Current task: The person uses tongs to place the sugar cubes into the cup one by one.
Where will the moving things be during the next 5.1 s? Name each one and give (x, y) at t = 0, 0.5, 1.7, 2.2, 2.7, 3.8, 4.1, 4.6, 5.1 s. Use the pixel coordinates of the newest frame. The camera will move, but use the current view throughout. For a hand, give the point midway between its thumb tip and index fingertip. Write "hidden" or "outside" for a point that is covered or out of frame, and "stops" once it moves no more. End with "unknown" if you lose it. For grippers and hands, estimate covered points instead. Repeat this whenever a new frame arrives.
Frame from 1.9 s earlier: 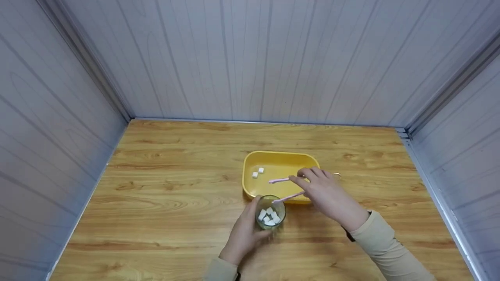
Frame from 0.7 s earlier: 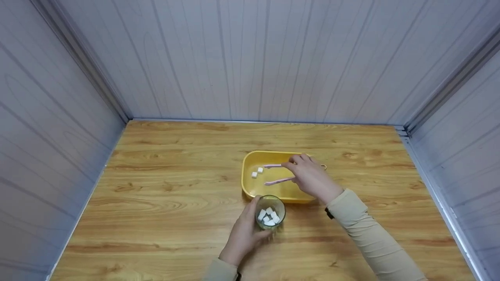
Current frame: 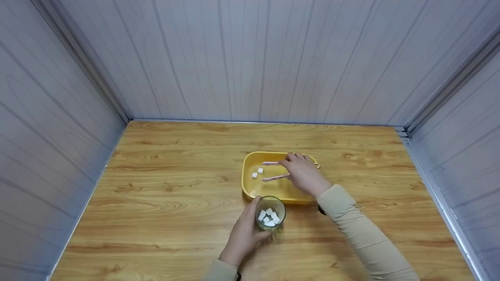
white sugar cube: (260, 170) (260, 170) (260, 174) (260, 176) (262, 178) (265, 178) (266, 176) (268, 172) (270, 176)

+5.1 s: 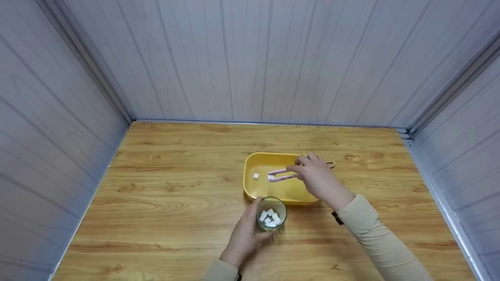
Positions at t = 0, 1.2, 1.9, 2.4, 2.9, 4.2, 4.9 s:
pink tongs: (292, 173) (295, 203) (296, 203) (296, 202) (296, 196) (285, 173) (282, 171)
white sugar cube: (271, 177) (273, 210) (270, 212) hidden hidden hidden hidden
right hand: (289, 173) (292, 203) (294, 202) (294, 201) (292, 195) (281, 174) (277, 171)

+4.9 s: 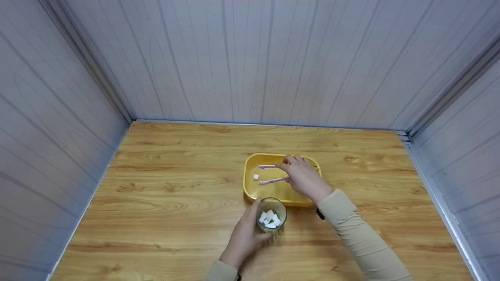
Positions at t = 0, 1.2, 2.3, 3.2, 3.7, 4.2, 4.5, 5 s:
pink tongs: (282, 173) (277, 177) (274, 178) (274, 178) (277, 177) (288, 174) (295, 176) (301, 192)
white sugar cube: (255, 177) (255, 177) (256, 183) (256, 185) (258, 183) (266, 177) (270, 178) (273, 195)
right hand: (277, 172) (273, 175) (270, 178) (271, 178) (274, 177) (284, 174) (292, 176) (297, 192)

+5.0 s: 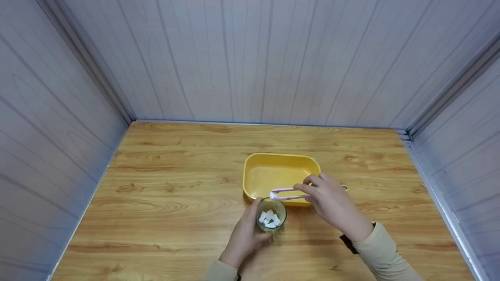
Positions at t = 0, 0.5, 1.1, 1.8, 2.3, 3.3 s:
pink tongs: (301, 192) (299, 206) (302, 210) (315, 209) (324, 216) (318, 221)
white sugar cube: (273, 195) (272, 209) (270, 213) hidden hidden hidden
right hand: (297, 192) (295, 206) (297, 210) (310, 208) (319, 215) (312, 219)

